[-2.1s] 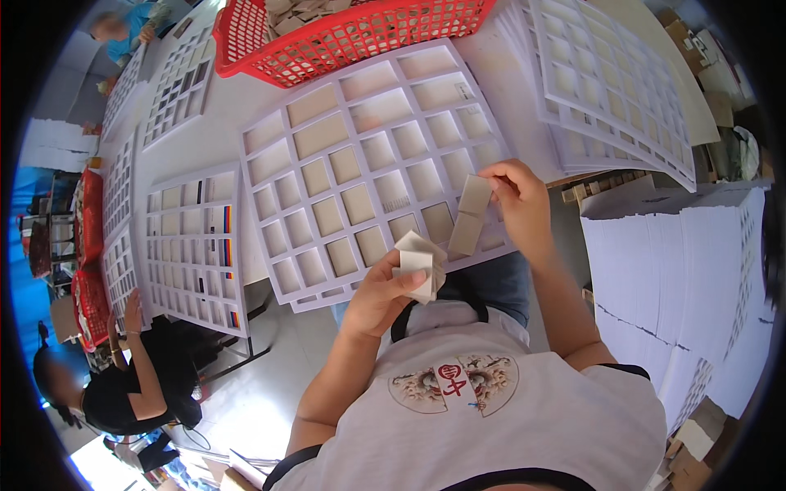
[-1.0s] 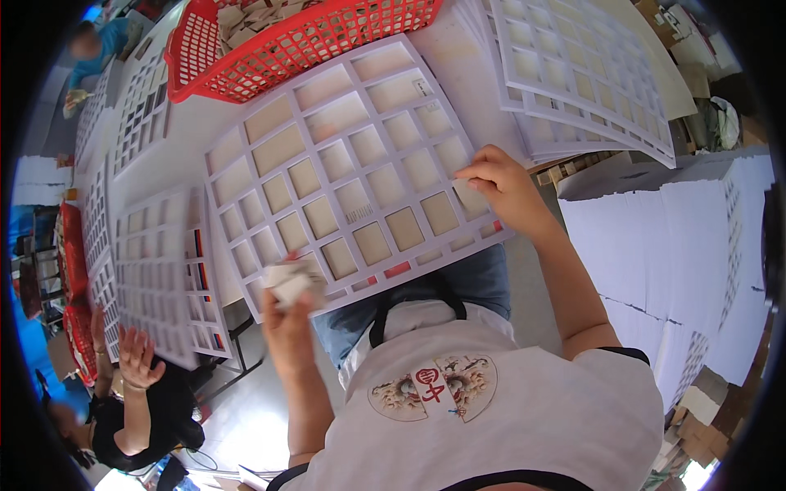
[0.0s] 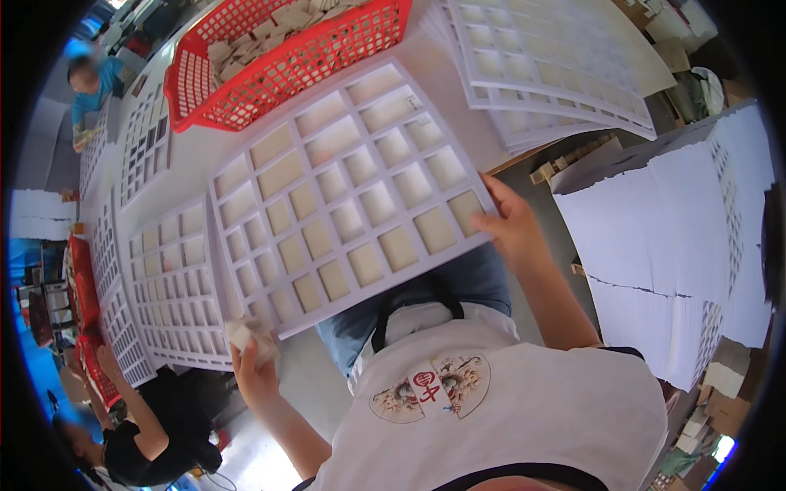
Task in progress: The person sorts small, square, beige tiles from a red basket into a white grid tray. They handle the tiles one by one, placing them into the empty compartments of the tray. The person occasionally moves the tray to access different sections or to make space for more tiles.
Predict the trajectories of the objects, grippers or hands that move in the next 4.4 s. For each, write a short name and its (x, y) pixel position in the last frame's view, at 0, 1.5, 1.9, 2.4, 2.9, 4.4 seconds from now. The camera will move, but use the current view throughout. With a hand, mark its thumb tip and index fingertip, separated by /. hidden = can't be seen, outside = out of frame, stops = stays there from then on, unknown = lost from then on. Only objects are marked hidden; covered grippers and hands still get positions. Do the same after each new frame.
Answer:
white grid tray: (338, 190) (557, 45) (545, 55) stops
handful of beige tiles: (249, 339) (372, 262) (387, 271) (402, 294) (354, 322) (375, 305)
left hand: (248, 342)/(242, 321) (373, 268)/(373, 241) (392, 281)/(393, 253) (409, 313)/(405, 278) (363, 327)/(360, 305) (382, 308)/(382, 293)
right hand: (476, 218)/(477, 170) (573, 87)/(580, 73) (605, 83)/(612, 71) (411, 273)/(405, 262) (361, 260)/(354, 252) (356, 268)/(340, 261)

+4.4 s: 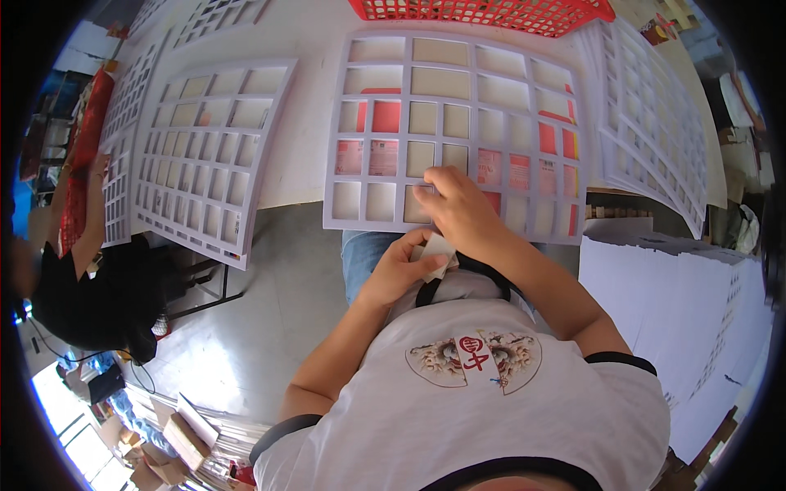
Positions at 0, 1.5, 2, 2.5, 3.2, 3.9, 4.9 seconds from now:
handful of beige tiles: (436, 254) (471, 245) (482, 242) (487, 240) (492, 221) hidden hidden
square beige tile: hidden hidden hidden hidden (556, 168) (543, 184) (546, 192)
square beige tile: hidden hidden hidden hidden hidden (508, 224) (565, 188)
left hand: (444, 260)/(447, 245) (478, 251)/(480, 226) (489, 260)/(494, 224) (490, 248)/(492, 217) (487, 218)/(498, 214) (497, 221)/(508, 217) (512, 246)/(510, 223)
right hand: (432, 209)/(421, 193) (492, 252)/(498, 226) (526, 172)/(525, 163) (519, 228)/(519, 209) (564, 176)/(562, 164) (551, 185)/(543, 169) (565, 188)/(567, 170)

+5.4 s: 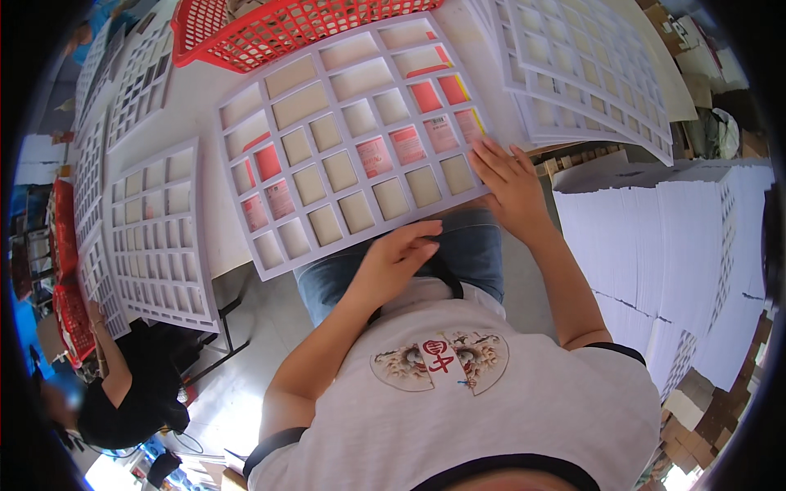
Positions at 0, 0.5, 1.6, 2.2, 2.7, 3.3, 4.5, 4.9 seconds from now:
white grid tray: (102, 288) (102, 288) (102, 288) (170, 226) (169, 240) (264, 214) (371, 141) (371, 141)
handful of beige tiles: hidden hidden hidden outside outside outside (316, 34) (295, 105)
left hand: (425, 249)/(432, 227) (259, 261)/(247, 249) (218, 336)/(209, 337) (207, 326)/(202, 333) (176, 336)/(178, 319) (297, 323)/(281, 296) (287, 179)/(323, 142) (258, 120)/(298, 101)
right hand: (480, 198)/(475, 159) (496, 171)/(508, 155) outside (387, 10)/outside outside unknown

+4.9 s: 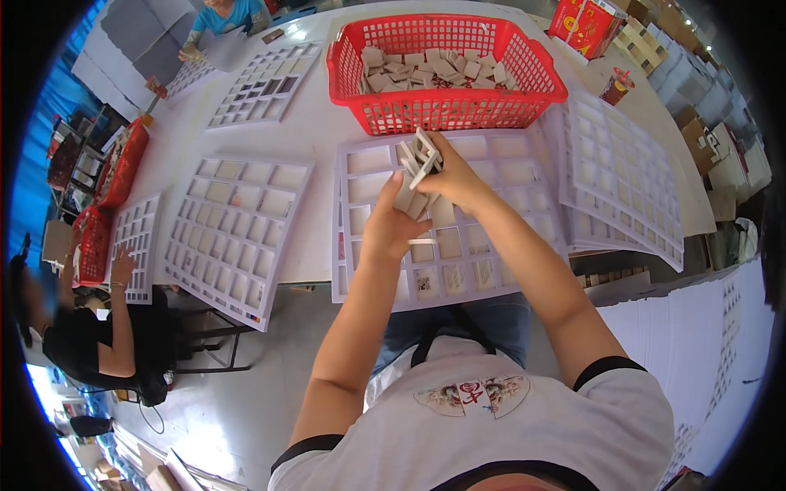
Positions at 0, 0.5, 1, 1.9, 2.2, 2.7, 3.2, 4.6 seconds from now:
handful of beige tiles: (418, 172) (402, 184) (375, 176) (393, 339) (389, 333) (390, 335) (403, 333) (426, 310)
square beige tile: hidden hidden (448, 201) (427, 278) stops
square beige tile: hidden (482, 247) (482, 247) (482, 247) (482, 247) (482, 252) (454, 270) (454, 272)
square beige tile: hidden hidden (433, 180) (442, 200) (442, 200) (442, 200) (442, 200) (481, 273)
left hand: (393, 171)/(416, 170) (403, 157)/(410, 157) (380, 167)/(382, 160) (394, 344)/(413, 313) (391, 338)/(409, 308) (389, 339)/(410, 309) (404, 340)/(423, 307) (429, 315)/(448, 287)
right hand: (413, 186)/(414, 137) (417, 201)/(389, 144) (448, 188)/(449, 169) (430, 275)/(430, 265) (440, 287)/(430, 277) (485, 251)/(488, 235) (461, 261)/(461, 258) (488, 285)/(483, 267)

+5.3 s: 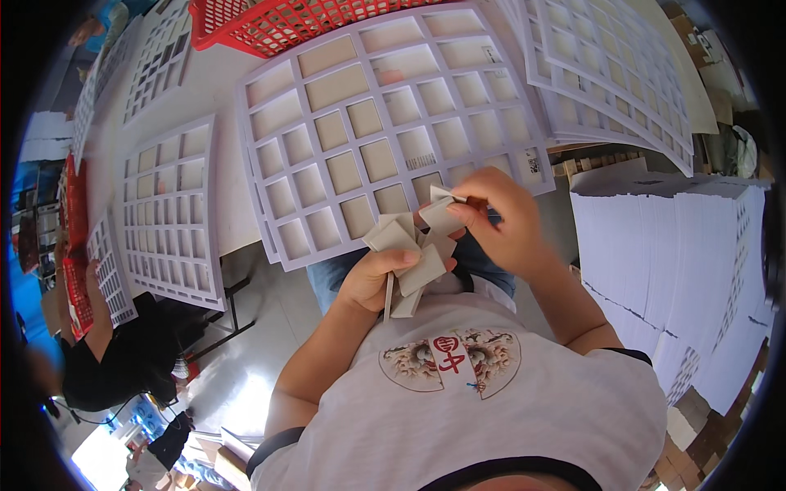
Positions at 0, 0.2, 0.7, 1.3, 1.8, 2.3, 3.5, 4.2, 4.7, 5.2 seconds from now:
white grid tray: (168, 212) (168, 212) (168, 212) (168, 212) (168, 212) (168, 212) (168, 212) (168, 212) (172, 227) (252, 210)
handful of beige tiles: (411, 252) (411, 251) (402, 253) (416, 254) (424, 253) (422, 260) (400, 283) (306, 317) (284, 353) (294, 360)
square beige tile: (445, 195) (426, 211) (463, 185) (461, 183) (461, 183) (461, 183) (461, 183) (461, 183) (461, 183) hidden
square beige tile: hidden hidden hidden (441, 227) (497, 174) (494, 176) (494, 176) (494, 176) (494, 176) hidden
square beige tile: hidden hidden hidden hidden hidden hidden (528, 179) (507, 172) (507, 172) hidden
left hand: (418, 253)/(437, 217) (418, 247)/(433, 219) (406, 247)/(429, 223) (423, 250)/(439, 226) (437, 250)/(452, 228) (440, 257)/(448, 229) (414, 301)/(431, 255) (318, 324)/(306, 281) (295, 367)/(278, 326) (311, 375)/(293, 338)
right hand: (452, 216)/(450, 201) (446, 233)/(433, 215) (475, 172)/(471, 162) (464, 230)/(457, 202) (510, 175)/(511, 156) (460, 239)/(469, 231) (523, 212)/(527, 173) (341, 239)/(327, 217) (211, 231)/(221, 204) (365, 175)/(351, 124)

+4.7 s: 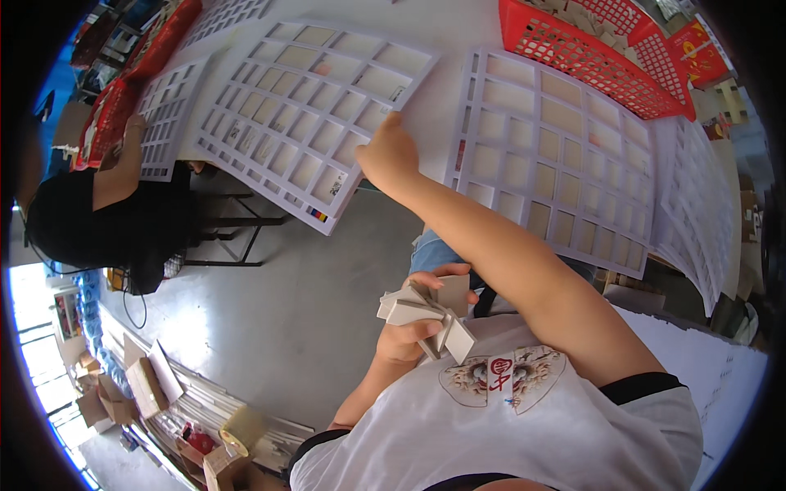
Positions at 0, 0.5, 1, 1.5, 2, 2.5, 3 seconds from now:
white grid tray: (307, 113) (457, 158) (567, 172) stops
handful of beige tiles: (430, 313) (456, 324) (519, 281) (517, 282) (494, 276) (488, 254) (500, 275)
square beige tile: hidden hidden hidden (571, 225) (516, 211) stops
left hand: (439, 333)/(438, 282) (463, 347)/(472, 300) (534, 285)/(531, 245) (537, 290)/(536, 253) (514, 283)/(514, 251) (504, 266)/(503, 242) (519, 288)/(520, 255)
right hand: (361, 146)/(388, 129) (584, 202)/(593, 162) (636, 247)/(643, 231) (575, 228)/(581, 210) (525, 206)/(523, 196) (499, 329)/(488, 307) (556, 215)/(556, 208)

